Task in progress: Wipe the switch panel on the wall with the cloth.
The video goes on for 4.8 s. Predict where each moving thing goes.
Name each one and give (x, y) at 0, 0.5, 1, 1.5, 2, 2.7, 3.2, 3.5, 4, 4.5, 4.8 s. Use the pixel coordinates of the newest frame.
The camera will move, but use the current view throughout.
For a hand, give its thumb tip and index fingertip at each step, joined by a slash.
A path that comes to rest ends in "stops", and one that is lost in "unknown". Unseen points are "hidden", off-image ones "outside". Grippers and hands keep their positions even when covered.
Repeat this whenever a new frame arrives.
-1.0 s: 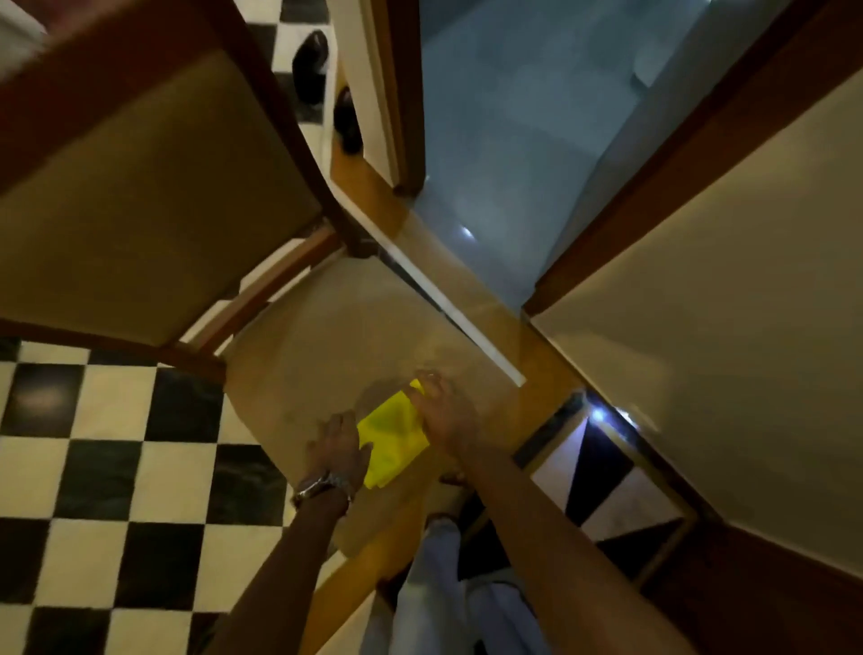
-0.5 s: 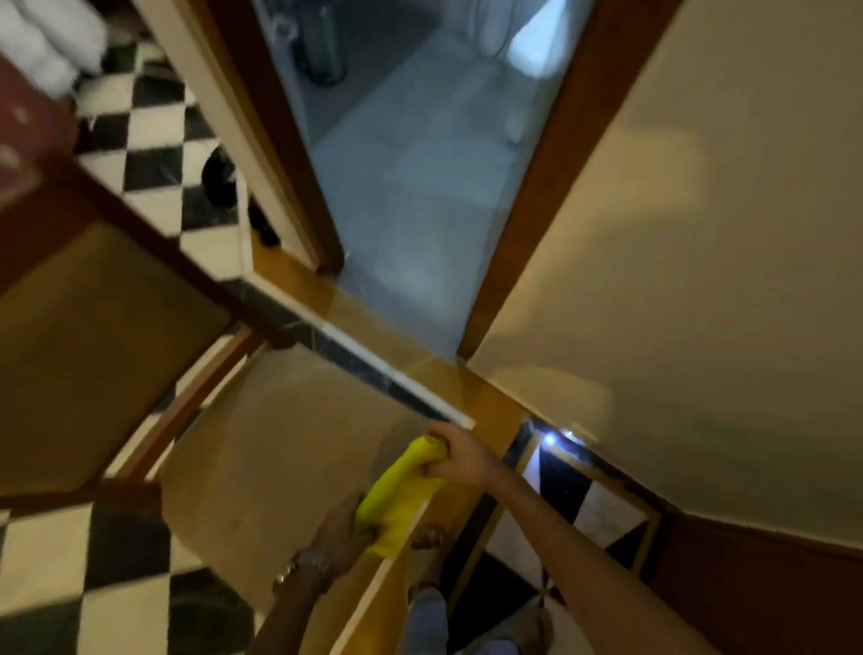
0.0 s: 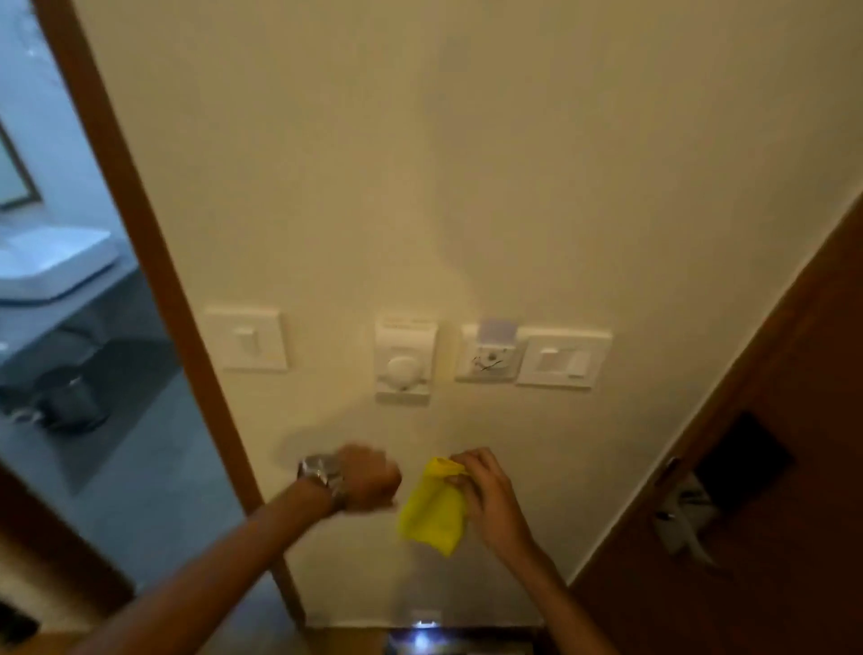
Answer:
yellow cloth: (434, 509) (490, 388) (489, 357) (490, 373) (483, 356) (486, 361) (492, 378) (489, 377) (487, 371) (483, 388) (479, 364)
left hand: (398, 505)/(389, 490) (544, 10)/outside outside (538, 3)/outside outside (544, 1)/outside (544, 4)/outside (545, 9)/outside (546, 6)/outside (548, 9)/outside (545, 7)/outside
right hand: (458, 473)/(448, 463) (511, 365)/(515, 367) (468, 370)/(509, 344) (470, 394)/(489, 368) (466, 371)/(489, 341) (464, 377)/(494, 346) (477, 397)/(498, 367) (475, 392)/(486, 365) (478, 381)/(497, 352) (476, 401)/(481, 378) (467, 378)/(490, 349)

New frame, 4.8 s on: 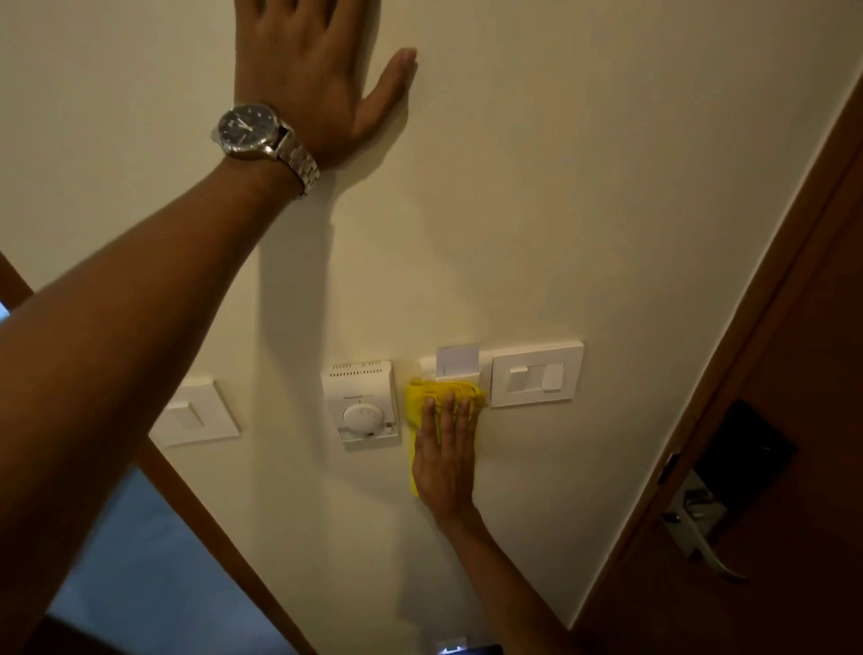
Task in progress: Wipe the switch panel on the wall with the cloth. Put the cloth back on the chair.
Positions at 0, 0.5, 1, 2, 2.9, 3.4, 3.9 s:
yellow cloth: (438, 405) (446, 415) (457, 406) (462, 398) (443, 433) (375, 512) (263, 642)
left hand: (407, 35)/outside (400, 39)/outside (406, 40)/outside (408, 37)/outside (412, 51)/outside (397, 461)/(394, 414) (255, 651)/(261, 601)
right hand: (429, 422)/(447, 388) (442, 426)/(443, 395) (447, 420)/(467, 388) (432, 416)/(462, 382) (454, 448)/(455, 411) unknown

